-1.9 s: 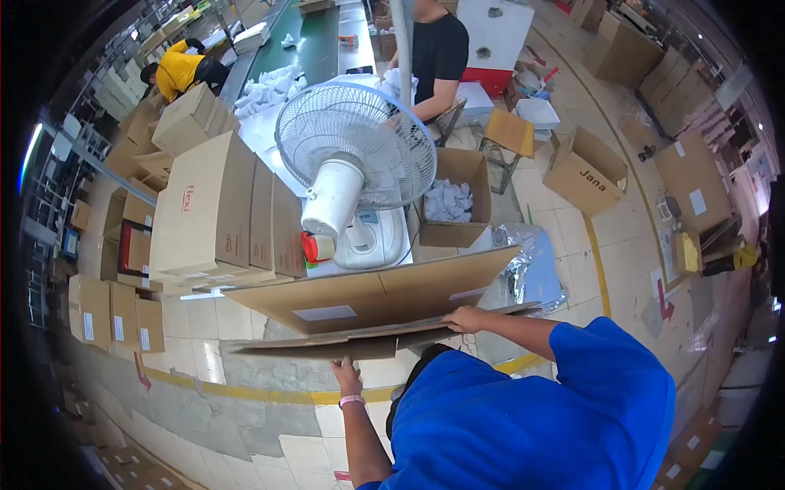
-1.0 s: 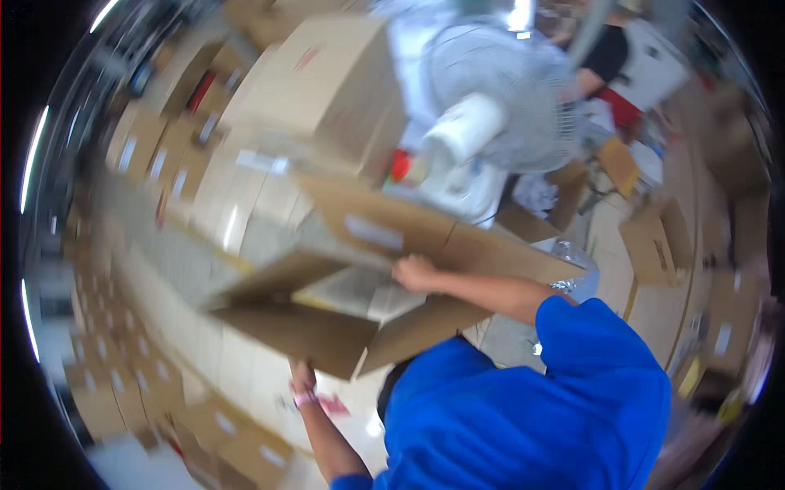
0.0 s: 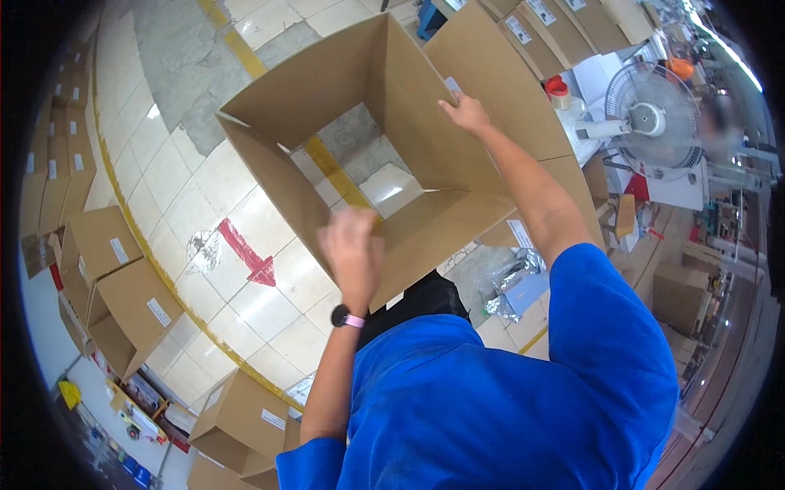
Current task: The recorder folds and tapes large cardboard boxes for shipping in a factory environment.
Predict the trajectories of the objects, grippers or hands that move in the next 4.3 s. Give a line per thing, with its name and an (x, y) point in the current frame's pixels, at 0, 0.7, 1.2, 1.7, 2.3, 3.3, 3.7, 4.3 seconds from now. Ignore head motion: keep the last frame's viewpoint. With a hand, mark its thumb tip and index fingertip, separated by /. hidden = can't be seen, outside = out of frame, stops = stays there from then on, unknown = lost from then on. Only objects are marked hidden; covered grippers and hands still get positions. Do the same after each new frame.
large brown cardboard box: (365, 159) (356, 153) (357, 147) (363, 170) (340, 175) (357, 172) (353, 173) (360, 167)
orange-red tape dispenser: (557, 92) (557, 92) (557, 92) (557, 92) (557, 92) (557, 83) (565, 92) (427, 162)
left hand: (379, 244)/(364, 210) (401, 213)/(393, 214) (384, 136)/(385, 129) (360, 89)/(346, 79) (238, 139)/(204, 126) (350, 107)/(339, 87) (347, 107)/(335, 87) (361, 106)/(346, 86)
right hand: (442, 98)/(453, 98) (469, 104)/(464, 109) (466, 110)/(463, 113) (468, 110)/(467, 115) (381, 160)/(396, 135) (550, 86)/(560, 87) (568, 93)/(571, 99) (442, 175)/(437, 168)

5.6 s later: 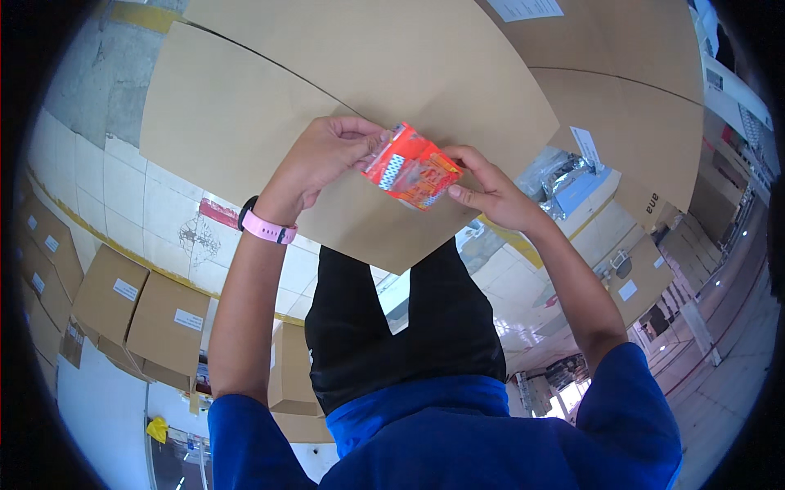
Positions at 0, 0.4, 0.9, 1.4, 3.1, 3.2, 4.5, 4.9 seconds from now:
large brown cardboard box: (343, 104) (343, 104) (343, 104) (343, 104) (341, 116) (344, 117) (395, 118) (441, 115)
orange-red tape dispenser: (412, 167) (398, 160) (370, 155) (254, 69) (490, 208) (495, 215) (485, 219) (497, 224)
left hand: (381, 138)/(381, 137) (361, 129)/(366, 128) (344, 113)/(347, 113) (176, 10)/(183, 12) (194, 9)/(195, 31) (192, 10)/(191, 32) (487, 185)/(500, 155) (479, 203)/(499, 185)
right hand: (449, 190)/(438, 157) (402, 205)/(427, 142) (387, 202)/(399, 163) (281, 88)/(309, 78) (485, 226)/(490, 208) (493, 233)/(497, 216) (488, 235)/(491, 227) (499, 233)/(506, 235)

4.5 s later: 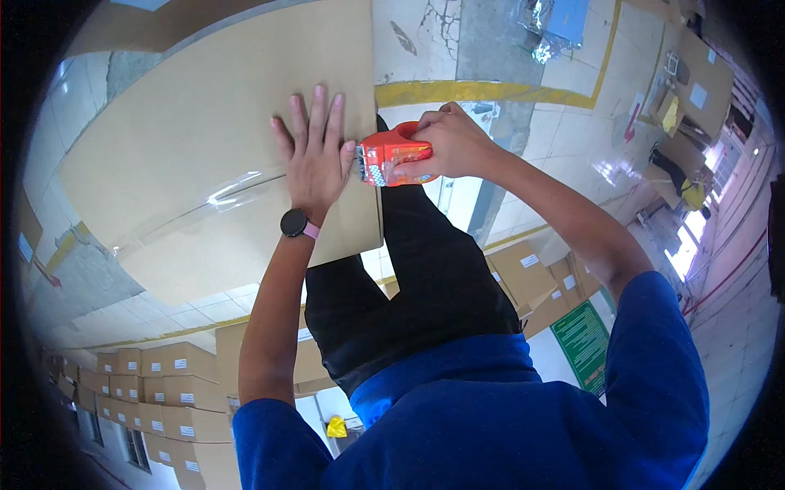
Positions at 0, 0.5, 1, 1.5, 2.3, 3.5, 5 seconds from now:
large brown cardboard box: (239, 159) (242, 140) (259, 131) (234, 153) (241, 224) (284, 244) (284, 244)
orange-red tape dispenser: (396, 157) (425, 144) (469, 142) (503, 141) (378, 284) (361, 304) (343, 266)
left hand: (351, 137)/(338, 95) (361, 159)/(364, 124) (387, 193)/(378, 155) (388, 184)/(399, 153) (358, 278)/(343, 268) (355, 289)/(357, 285) (317, 291)/(321, 281)
right hand: (402, 179)/(421, 153) (429, 157)/(454, 144) (477, 107)/(490, 105) (486, 137)/(512, 141) (390, 293)/(401, 261) (373, 306)/(374, 279) (353, 264)/(352, 234)

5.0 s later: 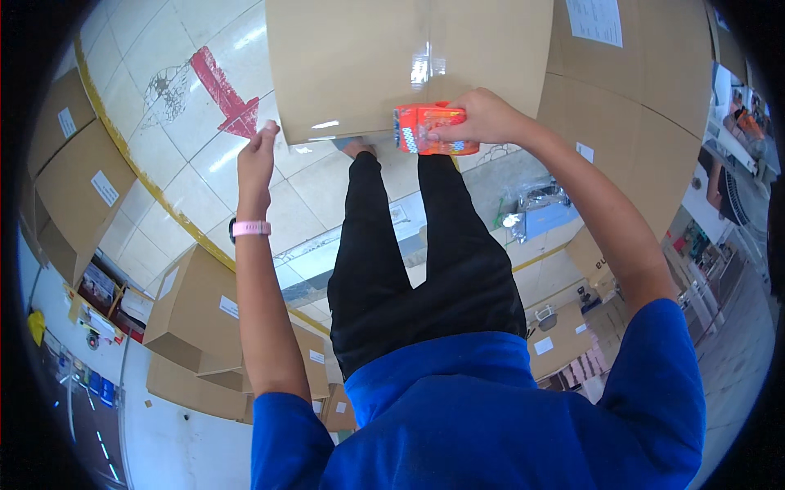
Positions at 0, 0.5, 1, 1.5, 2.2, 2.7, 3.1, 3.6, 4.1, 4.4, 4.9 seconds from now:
large brown cardboard box: (411, 55) (412, 49) (401, 47) (396, 52) (511, 27) (534, 24) (496, 22) (507, 54) (434, 57) (422, 65) (410, 76)
orange-red tape dispenser: (435, 129) (484, 135) (556, 135) (553, 134) (547, 134) (548, 129) (544, 91) (525, 14) stops
left hand: (277, 125)/(273, 130) (277, 129)/(270, 132) (264, 134)/(256, 144) (265, 140)/(258, 151) (544, 108)/(539, 78) (533, 118)/(547, 80) (524, 106)/(543, 76) (495, 143)/(488, 140) (459, 98)/(464, 111) (445, 108)/(450, 109) (347, 104)/(363, 99)
right hand: (435, 139)/(453, 129) (485, 145)/(502, 137) (559, 145)/(563, 142) (555, 144)/(560, 142) (551, 139)/(554, 138) (547, 126)/(555, 124) (595, 66)/(596, 63) (561, 48)/(561, 34) (538, 101)/(515, 98) (531, 100)/(504, 97) (455, 92)/(435, 90)

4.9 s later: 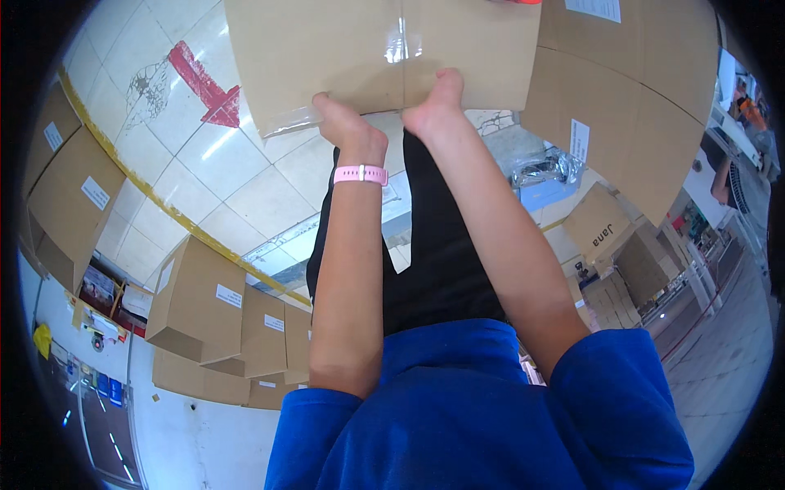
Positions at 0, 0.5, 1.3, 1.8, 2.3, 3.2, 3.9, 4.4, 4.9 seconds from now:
large brown cardboard box: (386, 55) (384, 53) (381, 22) (373, 1) outside outside outside (302, 18) (296, 53)
orange-red tape dispenser: (521, 1) (521, 1) (521, 1) (521, 1) (521, 1) outside (452, 227) (451, 127) (346, 181)
left hand: (321, 88)/(340, 81) (287, 109)/(297, 121) (258, 137)/(237, 99) (262, 129)/(242, 122) (237, 113)/(225, 151) (240, 2)/(236, 14) outside (314, 152)/(250, 130) (292, 184)/(308, 168)
right hand: (438, 69)/(419, 68) (380, 71)/(357, 71) (508, 114)/(523, 87) (504, 108)/(507, 93) (509, 84)/(513, 95) (560, 11)/(552, 2) (484, 255)/(472, 228) (477, 145)/(481, 133) (354, 199)/(371, 165)

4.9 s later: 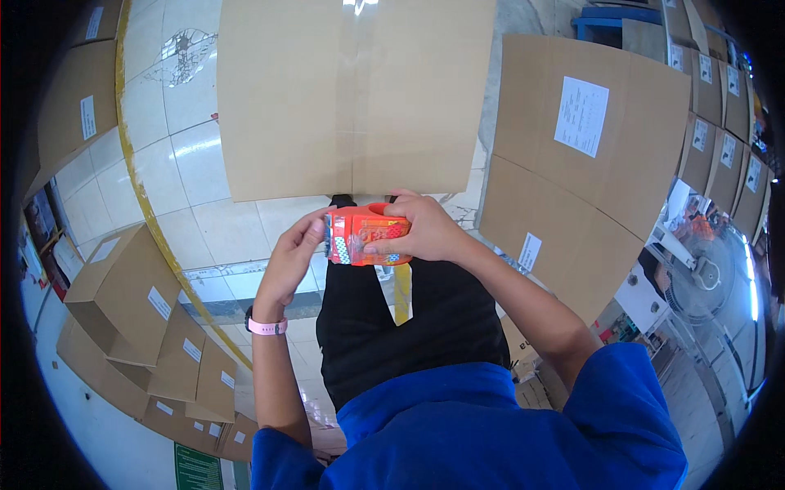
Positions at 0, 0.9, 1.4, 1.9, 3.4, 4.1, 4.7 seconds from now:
large brown cardboard box: (353, 92) (353, 92) (353, 92) (353, 92) (353, 92) (347, 122) (332, 117)
orange-red tape dispenser: (368, 235) (384, 206) (366, 194) (364, 192) (356, 197) (449, 196) (482, 191)
left hand: (322, 220)/(333, 212) (232, 197)/(236, 194) (221, 190)/(224, 189) (219, 193)/(223, 193) (236, 183)/(230, 180) (228, 187)/(220, 187) (216, 185)/(209, 187)
right hand: (372, 251)/(389, 229) (378, 224)/(388, 202) (358, 212)/(374, 195) (357, 211)/(372, 197) (336, 214)/(366, 196) (447, 208)/(462, 192) (487, 202)/(499, 194)

